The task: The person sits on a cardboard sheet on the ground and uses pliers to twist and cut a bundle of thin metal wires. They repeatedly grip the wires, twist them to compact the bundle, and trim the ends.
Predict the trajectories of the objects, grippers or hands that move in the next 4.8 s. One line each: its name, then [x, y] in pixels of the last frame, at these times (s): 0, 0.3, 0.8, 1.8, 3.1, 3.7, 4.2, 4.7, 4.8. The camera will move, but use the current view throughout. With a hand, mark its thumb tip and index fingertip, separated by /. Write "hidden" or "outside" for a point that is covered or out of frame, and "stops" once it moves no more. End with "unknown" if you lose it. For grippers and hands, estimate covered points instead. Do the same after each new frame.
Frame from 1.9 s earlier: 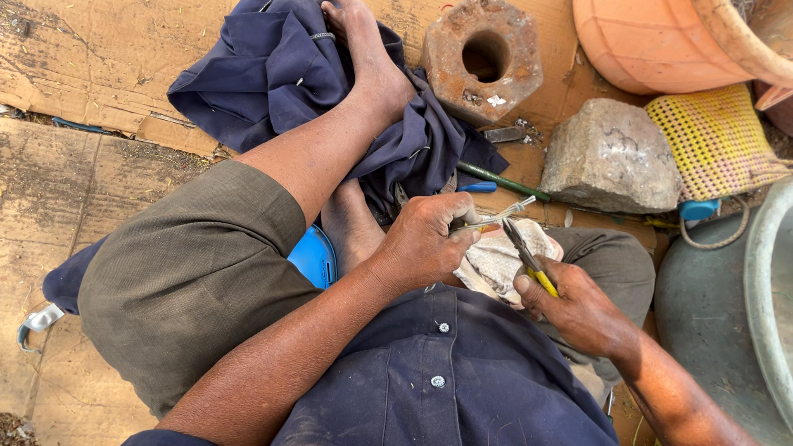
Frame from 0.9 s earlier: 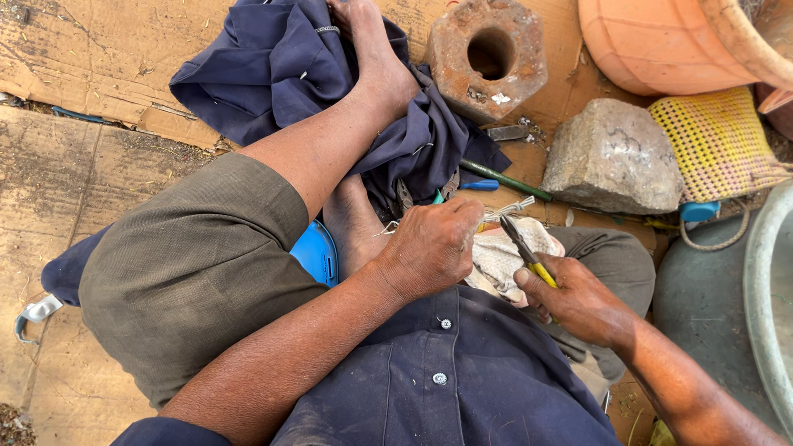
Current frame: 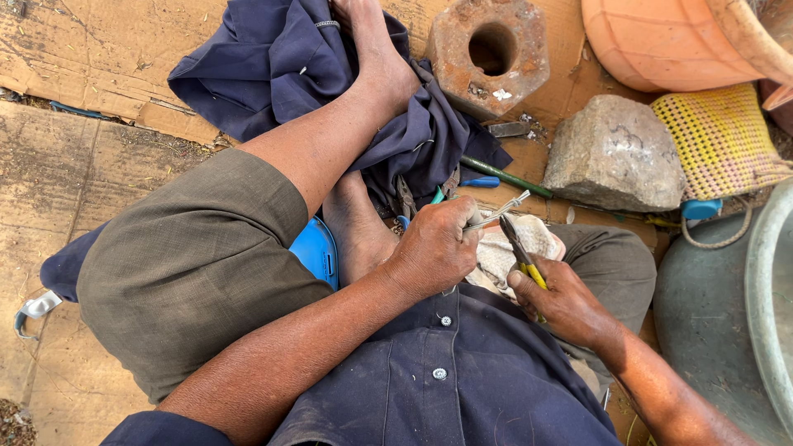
bundle of thin metal wires: [491, 217] [492, 220] [497, 224] [498, 231] [491, 216] [490, 218] [491, 220] stops
left hand: [479, 233]/[472, 228] [484, 236]/[477, 233] [490, 236]/[485, 235] [489, 224]/[502, 238] [483, 229]/[483, 227] [481, 231]/[476, 229] [479, 234]/[476, 230] [482, 237]/[483, 230] [483, 238]/[485, 231]
right hand: [510, 275]/[521, 293] [511, 279]/[518, 288] [513, 290]/[520, 308] [521, 289]/[528, 307] [518, 275]/[532, 271] [516, 274]/[536, 270] [514, 273]/[536, 271] [515, 278]/[533, 274] [513, 281]/[532, 274]

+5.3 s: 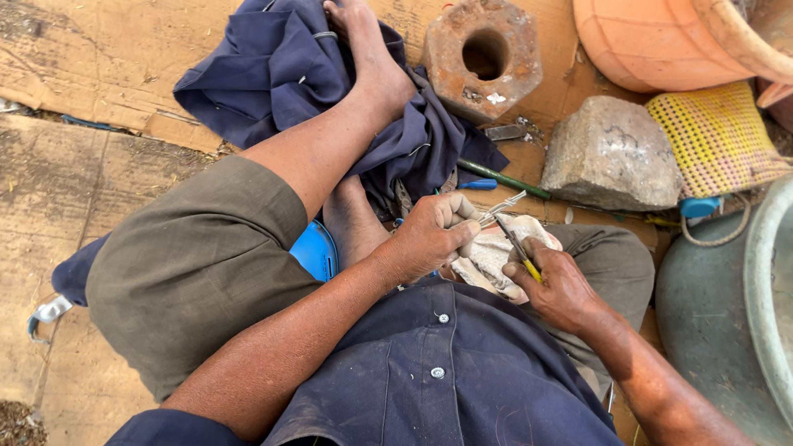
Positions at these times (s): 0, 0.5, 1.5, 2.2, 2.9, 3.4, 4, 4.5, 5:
yellow-handled cutting pliers: [522, 254] [523, 255] [518, 259] [518, 257] [543, 257] [597, 310] [572, 333] stops
bundle of thin metal wires: [487, 216] [486, 217] [482, 211] [484, 215] [470, 201] [474, 206] [488, 211] [484, 218] [477, 225]
left hand: [479, 228]/[480, 226] [479, 229]/[479, 228] [475, 218]/[477, 221] [479, 224]/[477, 225] [467, 203]/[473, 215] [471, 210]/[477, 212] [485, 220]/[481, 219] [464, 236]/[488, 237] [471, 258]/[487, 250]
right hand: [505, 265]/[517, 262] [509, 266]/[524, 263] [503, 269]/[515, 267] [504, 267]/[525, 268] [522, 271]/[539, 270] [558, 297]/[590, 271] [494, 213]/[492, 216] [506, 204]/[500, 212] [502, 202]/[506, 205]

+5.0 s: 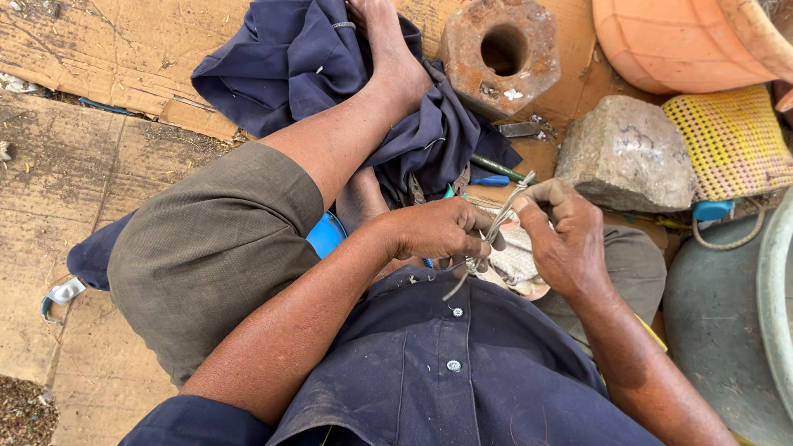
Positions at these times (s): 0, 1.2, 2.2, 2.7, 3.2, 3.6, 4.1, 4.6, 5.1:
bundle of thin metal wires: [497, 224] [491, 212] [495, 206] [490, 205] [487, 204] [474, 198] [481, 208] [452, 199] [448, 189]
single bent wire strand: hidden [545, 180] [542, 177] [534, 187] [522, 210] [545, 206] [534, 180] hidden hidden
left hand: [490, 256]/[505, 250] [477, 203]/[462, 135] [491, 225]/[501, 212] [497, 206]/[496, 208] [485, 174]/[495, 190] [478, 168]/[478, 184] [492, 192]/[488, 204] [463, 176]/[463, 190] [461, 167]/[462, 183]
right hand: [524, 202]/[526, 205] [587, 152]/[580, 156] [556, 163]/[541, 161] [539, 178]/[532, 175] [537, 192]/[524, 189] [563, 177]/[557, 177] [570, 158]/[567, 153] [739, 88]/[738, 100] [530, 203]/[555, 209]

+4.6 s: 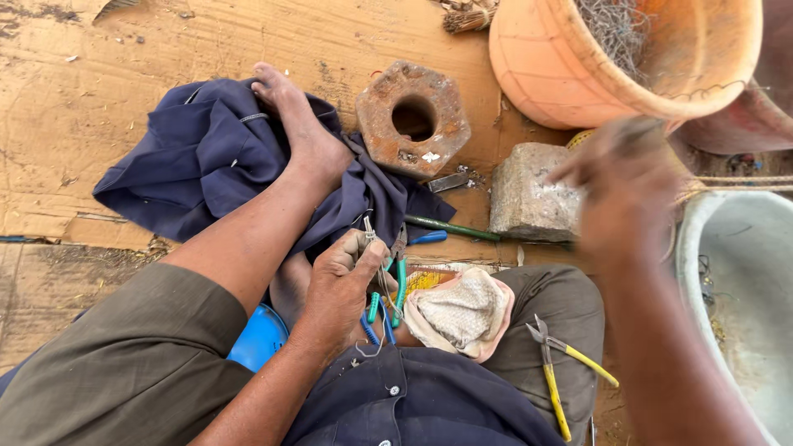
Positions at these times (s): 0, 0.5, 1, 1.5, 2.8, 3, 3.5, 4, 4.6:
bundle of thin metal wires: [377, 270] [372, 259] [368, 257] [363, 261] [365, 262] [361, 260] [350, 247] [362, 261] [395, 236]
left hand: [382, 246]/[386, 258] [380, 236]/[385, 250] [374, 233]/[381, 247] [368, 234]/[378, 243] [369, 237]/[368, 244] [361, 233]/[356, 240] [344, 219]/[341, 226] [360, 224]/[360, 234] [397, 266]/[404, 263]
right hand: [601, 140]/[604, 150] [466, 241]/[491, 241] [455, 270]/[478, 258] [438, 280]/[446, 255] [565, 198]/[563, 183] [548, 190]/[540, 168] [386, 342]/[387, 274] [392, 312]/[393, 314] [414, 278]/[419, 272]

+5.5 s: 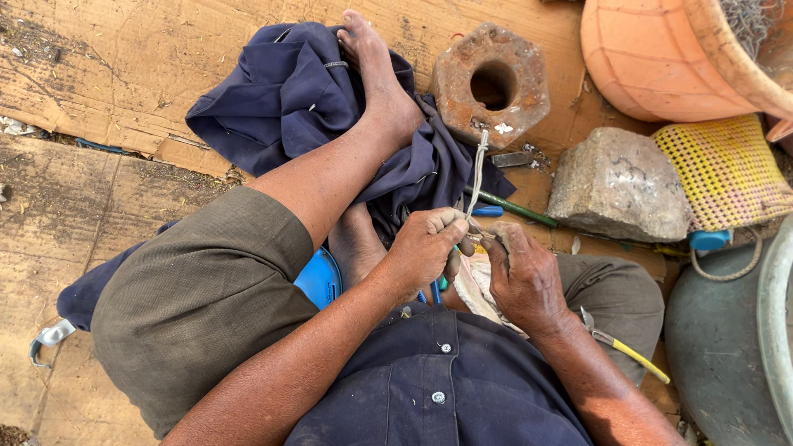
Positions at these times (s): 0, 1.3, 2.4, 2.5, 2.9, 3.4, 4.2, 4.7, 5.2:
yellow-handled cutting pliers: [608, 343] [608, 343] [611, 353] [596, 346] [546, 319] [530, 305] stops
bundle of thin metal wires: [475, 193] [485, 214] [490, 232] [493, 236] [494, 242] [503, 252] [504, 254] stops
left hand: [466, 222]/[478, 235] [477, 245]/[490, 242] [479, 256]/[494, 255] [479, 260]/[496, 259] [485, 248]/[497, 264] [489, 261]/[503, 277] [491, 271]/[497, 279] [493, 272]/[503, 277] [494, 270]/[498, 274]
right hand: [487, 243]/[491, 233] [514, 286]/[525, 252] [591, 391]/[597, 352] [573, 378]/[577, 348] [535, 344]/[537, 329] [523, 334]/[527, 320] [523, 338]/[527, 319] [520, 339]/[529, 326] [518, 339]/[527, 326]

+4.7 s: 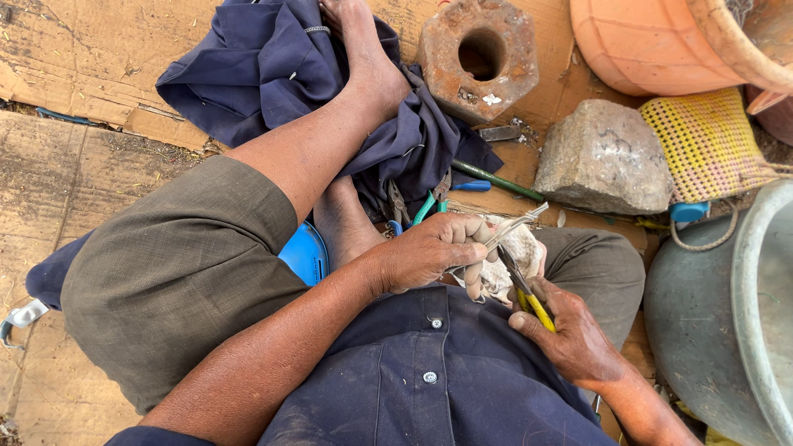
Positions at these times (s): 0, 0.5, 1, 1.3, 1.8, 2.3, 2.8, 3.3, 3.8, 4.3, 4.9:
yellow-handled cutting pliers: [520, 286] [521, 288] [527, 292] [535, 297] [541, 284] [562, 279] [559, 282] [605, 298] [614, 300] stops
bundle of thin metal wires: [498, 237] [500, 236] [497, 240] [494, 254] [501, 239] [530, 234] [528, 234] [515, 204] [530, 209] stops
left hand: [485, 251]/[495, 257] [485, 249]/[489, 253] [484, 253]/[480, 259] [480, 254]/[477, 261] [476, 242]/[478, 252] [461, 259]/[475, 255] [462, 261]/[471, 265] [467, 237]/[481, 237] [475, 246]/[488, 245] [475, 249]/[485, 244] [476, 262]/[473, 262]
right hand: [510, 318]/[518, 305] [508, 318]/[516, 306] [518, 323]/[526, 301] [527, 326]/[531, 310] [529, 312]/[534, 299] [546, 306]/[553, 291] [543, 309]/[549, 287] [582, 326]/[633, 284] [538, 224]/[530, 218] [524, 222]/[520, 226] [528, 226]/[526, 231]

